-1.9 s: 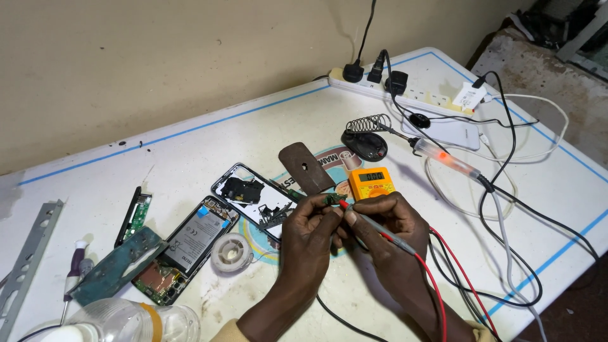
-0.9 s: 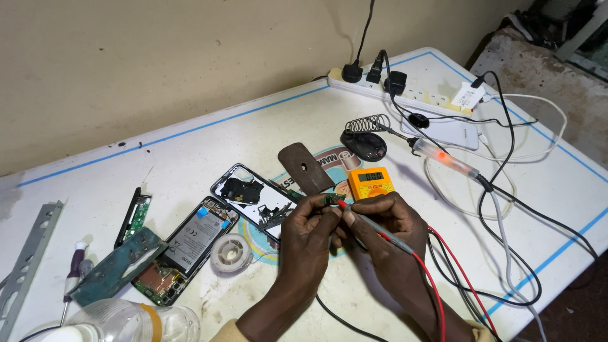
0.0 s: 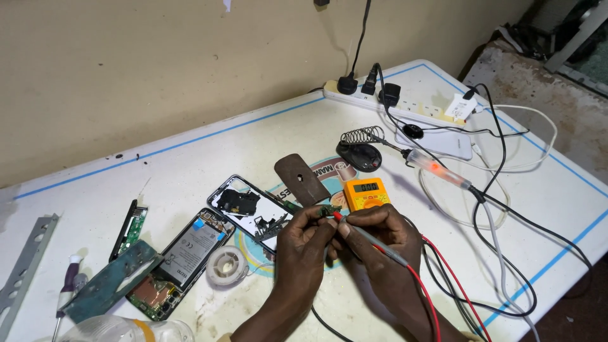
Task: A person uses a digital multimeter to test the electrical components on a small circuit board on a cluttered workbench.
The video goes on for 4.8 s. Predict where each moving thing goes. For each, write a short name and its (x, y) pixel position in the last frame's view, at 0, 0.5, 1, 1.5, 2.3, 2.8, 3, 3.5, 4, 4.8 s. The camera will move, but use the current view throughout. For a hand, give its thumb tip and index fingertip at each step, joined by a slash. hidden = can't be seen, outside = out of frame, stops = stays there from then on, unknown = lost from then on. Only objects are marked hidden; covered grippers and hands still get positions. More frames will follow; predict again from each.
red multimeter probe: (371, 239) (376, 241) (375, 242) (374, 239) (374, 240) (374, 241) (373, 242) (371, 247) (367, 246) (360, 252)
black multimeter probe: (352, 252) (356, 253) (354, 254) (357, 257) (356, 254) (355, 254) (354, 255) hidden hidden (322, 257)

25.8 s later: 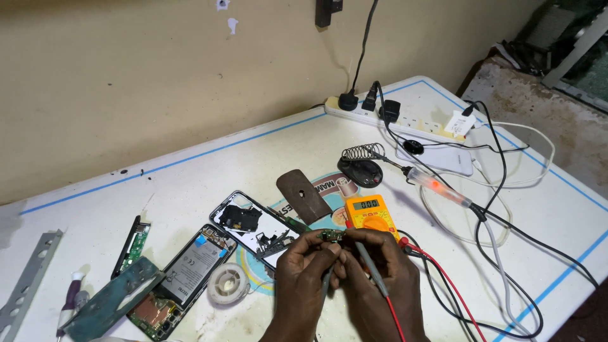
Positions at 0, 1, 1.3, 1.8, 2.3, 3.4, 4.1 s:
small green circuit board: (332, 236) (325, 244) (329, 241) (351, 228) (346, 232) (333, 236) (339, 246)
red multimeter probe: (369, 262) (355, 271) (364, 267) (391, 260) (389, 261) (391, 227) (392, 234)
black multimeter probe: (327, 280) (304, 304) (325, 286) (334, 295) (325, 291) (315, 292) (317, 300)
left hand: (337, 246)/(338, 241) (305, 254)/(316, 246) (310, 266)/(320, 233) (328, 244)/(322, 225) (330, 244)/(330, 230) (321, 237)/(322, 236) (329, 244)/(326, 244)
right hand: (345, 254)/(348, 234) (336, 253)/(333, 246) (344, 254)/(342, 239) (363, 246)/(369, 233) (360, 249)/(364, 238) (362, 229)/(359, 223) (361, 231)/(354, 231)

